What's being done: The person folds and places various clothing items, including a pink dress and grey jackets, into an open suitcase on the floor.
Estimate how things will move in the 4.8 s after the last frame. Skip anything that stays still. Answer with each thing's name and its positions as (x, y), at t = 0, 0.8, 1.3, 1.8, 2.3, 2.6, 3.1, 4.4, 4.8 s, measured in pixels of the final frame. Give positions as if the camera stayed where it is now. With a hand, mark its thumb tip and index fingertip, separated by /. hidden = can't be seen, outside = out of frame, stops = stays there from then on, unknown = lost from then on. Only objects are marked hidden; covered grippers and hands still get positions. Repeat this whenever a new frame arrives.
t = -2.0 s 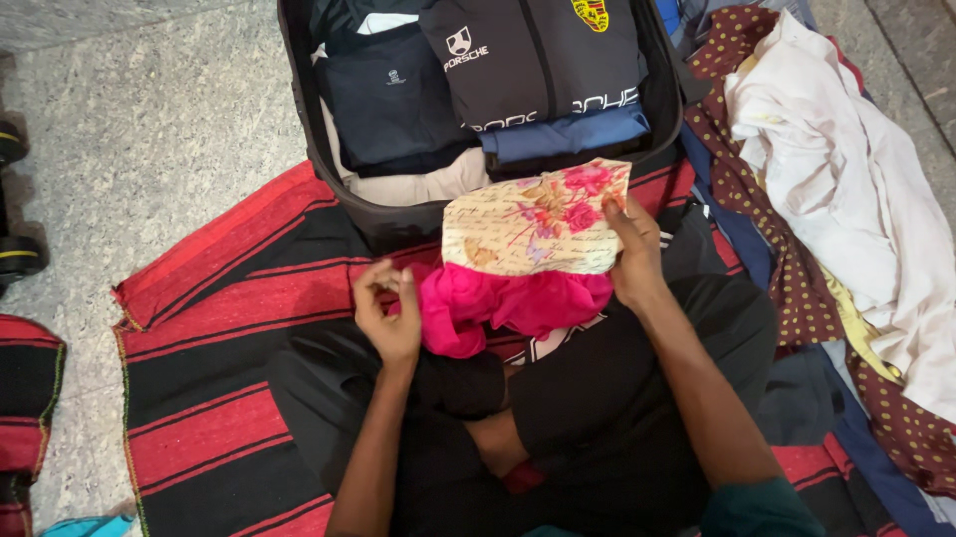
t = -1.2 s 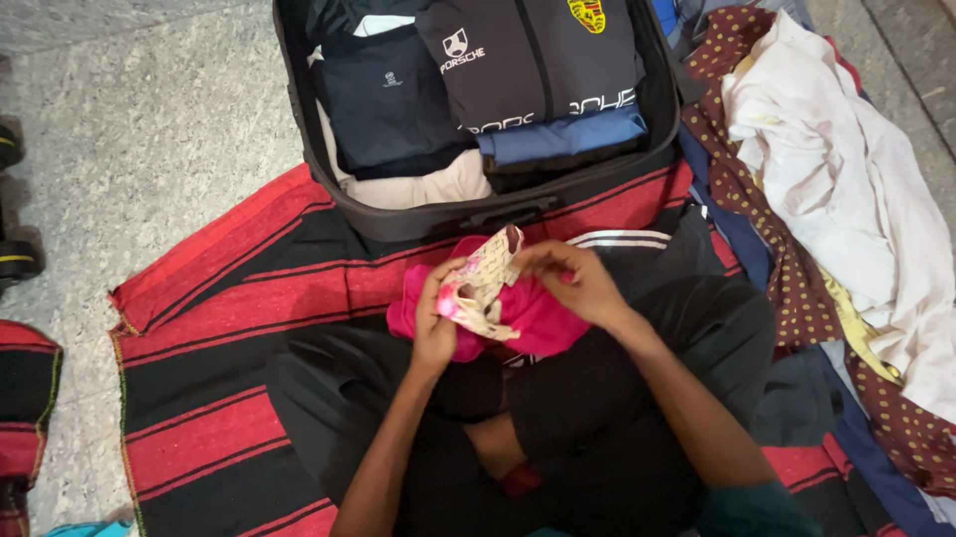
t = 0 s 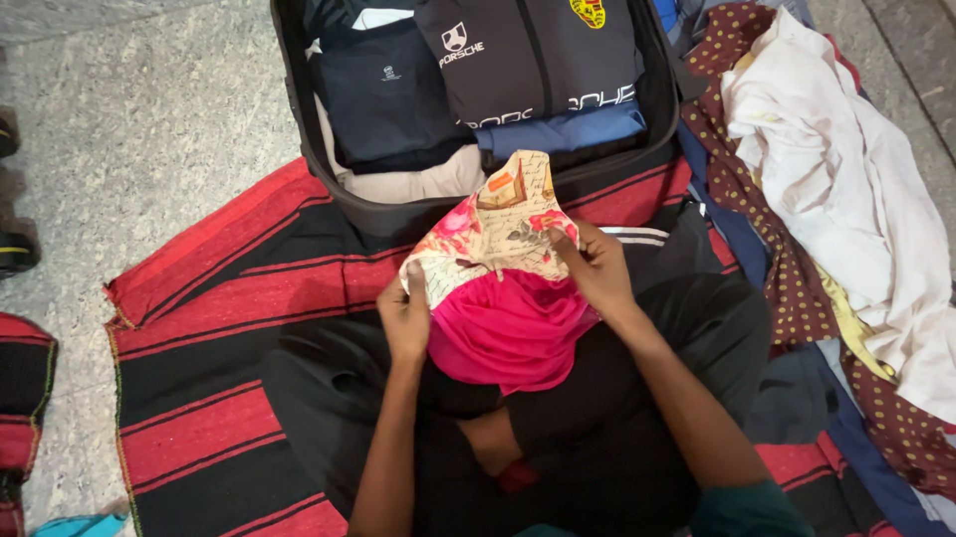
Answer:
pink dress with floral cream bodice: (500, 277) (473, 193) (470, 200) (473, 204) (472, 208) (480, 225) (482, 246) (486, 277) (483, 280)
left hand: (414, 269)/(429, 285) (371, 155)/(330, 125) (457, 284)/(415, 251) (453, 285)/(444, 265) (434, 272)/(362, 240) (435, 288)/(413, 257) (434, 271)/(410, 255) (435, 285)/(422, 264) (420, 272)/(411, 261)
right hand: (555, 235)/(545, 235) (591, 161)/(590, 149) (533, 252)/(554, 212) (542, 265)/(535, 242) (538, 292)/(532, 244) (541, 258)/(570, 203) (539, 254)/(552, 218) (537, 254)/(540, 234) (542, 251)/(541, 230)

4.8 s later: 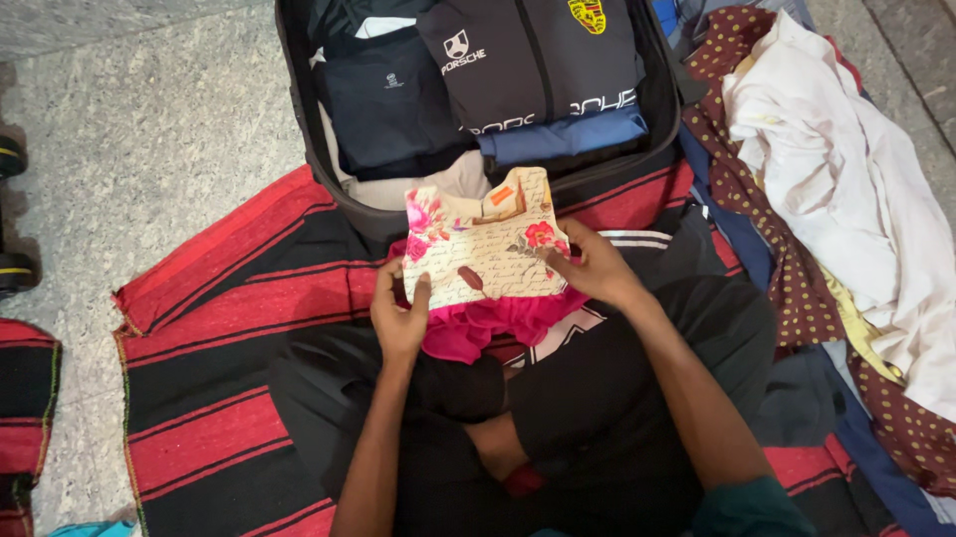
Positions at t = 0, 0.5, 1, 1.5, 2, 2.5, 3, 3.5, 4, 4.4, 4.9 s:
pink dress with floral cream bodice: (485, 283) (486, 287) (484, 290) (477, 292) (484, 341) (505, 298) (495, 247) (452, 163) (458, 161) (473, 192) (486, 238)
left hand: (422, 276)/(414, 266) (422, 277)/(410, 267) (434, 286)/(419, 287) (472, 314)/(472, 294) (416, 329)/(447, 300) (456, 299)/(447, 262) (408, 228)/(401, 197) (398, 220)/(303, 190) (401, 258)/(382, 250) (422, 278)/(412, 265) (424, 279)/(369, 250)
right hand: (543, 254)/(542, 233) (539, 252)/(540, 233) (539, 256)/(525, 248) (500, 290)/(479, 277) (508, 356)/(484, 296) (542, 286)/(545, 228) (572, 225)/(568, 176) (542, 235)/(570, 161) (561, 218)/(554, 194) (540, 279)/(552, 255) (520, 319)/(513, 266)

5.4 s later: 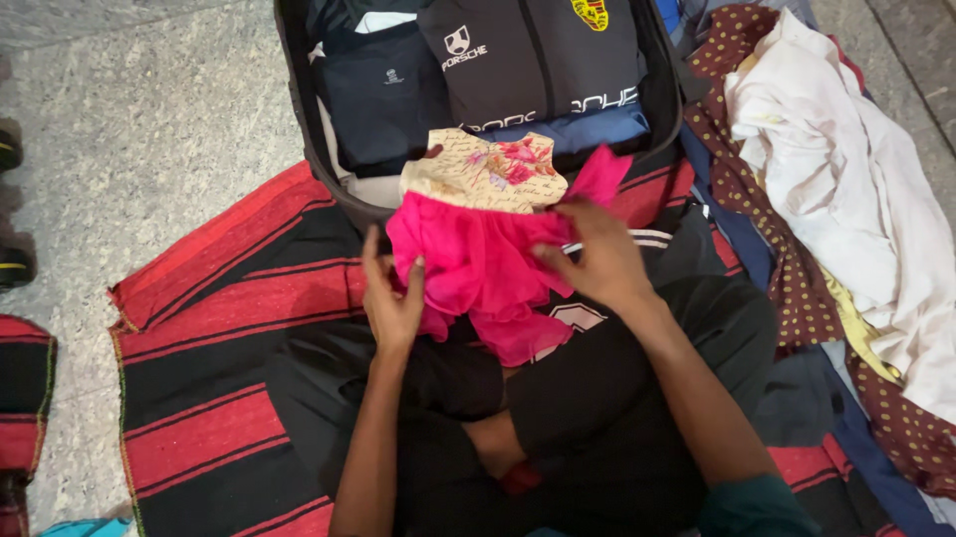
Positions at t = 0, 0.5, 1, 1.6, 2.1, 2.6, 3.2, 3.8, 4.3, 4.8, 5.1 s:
pink dress with floral cream bodice: (488, 239) (484, 253) (505, 266) (499, 280) (486, 298) (494, 299) (468, 150) (454, 184) (472, 214) (481, 246) (470, 245)
left hand: (420, 262)/(367, 228) (436, 269)/(392, 234) (446, 274)/(424, 284) (479, 304)/(439, 267) (457, 297)/(455, 265) (459, 300)/(447, 261) (408, 111)/(322, 46) (411, 257)/(357, 228) (402, 274)/(389, 254) (418, 264)/(401, 255) (405, 266)/(396, 259)
right hand: (534, 252)/(557, 212) (533, 233)/(550, 192) (553, 221)/(544, 211) (539, 252)/(531, 242) (522, 275)/(517, 239) (530, 279)/(527, 257) (539, 119)/(564, 62) (542, 230)/(547, 208) (529, 286)/(536, 269) (578, 272)/(579, 246) (561, 218)/(566, 193)

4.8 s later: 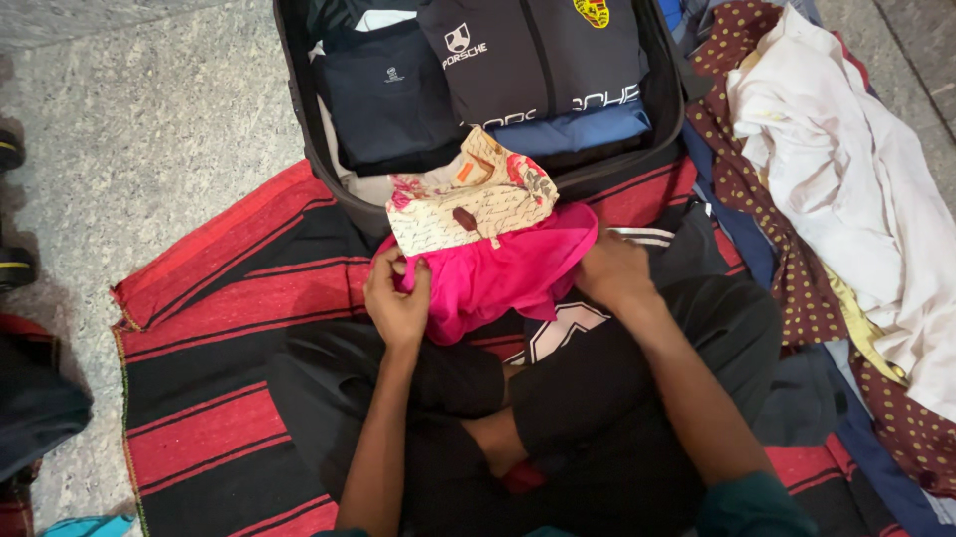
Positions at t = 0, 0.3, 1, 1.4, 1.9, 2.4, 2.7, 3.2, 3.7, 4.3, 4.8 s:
pink dress with floral cream bodice: (482, 243) (472, 243) (476, 258) (481, 267) (485, 271) (480, 283) (485, 295) (512, 283) (575, 257) (728, 306) outside
left hand: (420, 261)/(402, 252) (407, 263)/(397, 256) (416, 254)/(405, 261) (419, 264)/(397, 263) (433, 261)/(410, 262) (470, 286)/(437, 247) (488, 303)/(475, 286) (511, 286)/(509, 265) (579, 225)/(569, 189) (616, 183)/(642, 132) (917, 172)/(942, 145)
right hand: (579, 270)/(581, 244) (563, 215)/(568, 191) (522, 266)/(535, 231) (536, 251)/(540, 222) (538, 238)/(537, 227) (542, 288)/(516, 281) (527, 298)/(515, 284) (545, 333)/(529, 272) (565, 292)/(546, 265) (769, 376)/(771, 318) unknown

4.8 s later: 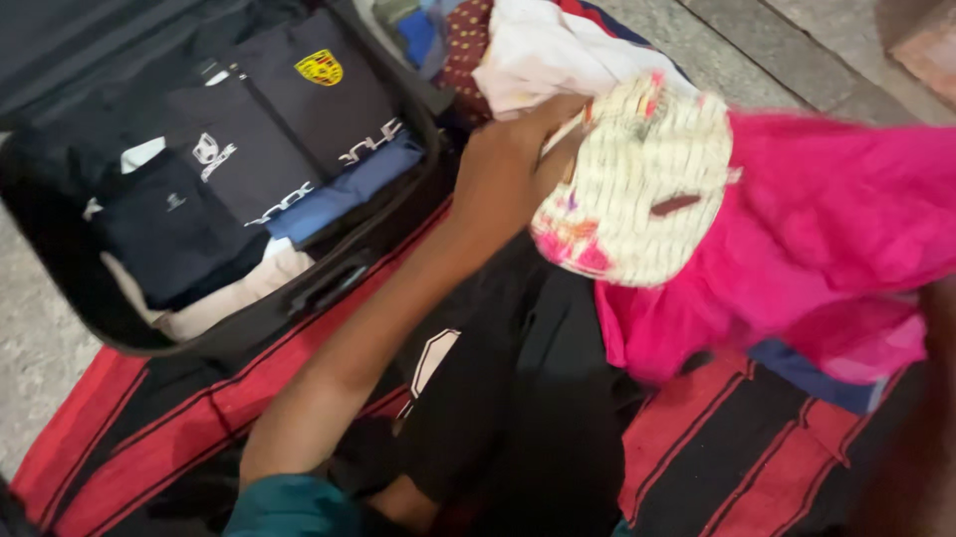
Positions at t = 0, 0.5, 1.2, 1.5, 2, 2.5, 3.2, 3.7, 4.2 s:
pink dress with floral cream bodice: (747, 224) (791, 99) (661, 101) (646, 113) (647, 123) stops
left hand: (585, 133)/(593, 102) outside (576, 20)/outside (555, 93)/(555, 66) (549, 92)/(547, 61) (509, 148)/(505, 96) (326, 286)/(293, 243) (314, 279)/(294, 261) (256, 189)/(230, 202)

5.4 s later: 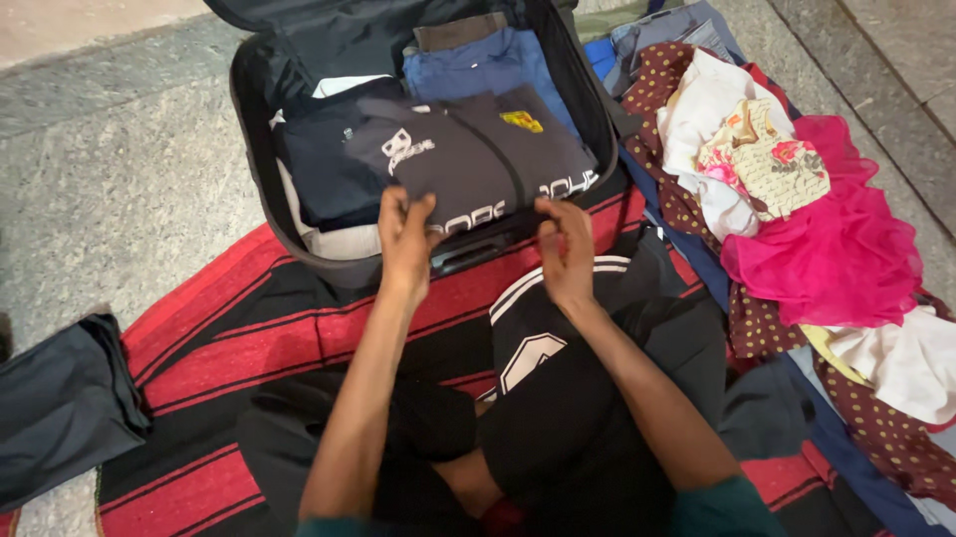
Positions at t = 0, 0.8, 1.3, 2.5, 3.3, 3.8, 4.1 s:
grey Porsche zip jacket: (475, 164) (430, 250) (430, 271) (421, 258) (434, 309) (421, 263) (402, 118)
left hand: (429, 198)/(417, 202) (372, 344)/(364, 310) (339, 335)/(360, 312) (384, 319)/(341, 288) (401, 362)/(356, 335) (381, 325)/(323, 293) (355, 171)/(304, 145)
right hand: (542, 228)/(546, 206) (540, 263)/(534, 249) (536, 280)/(537, 249) (512, 272)/(543, 213) (520, 310)/(521, 289) (529, 273)/(536, 241) (513, 129)/(524, 95)

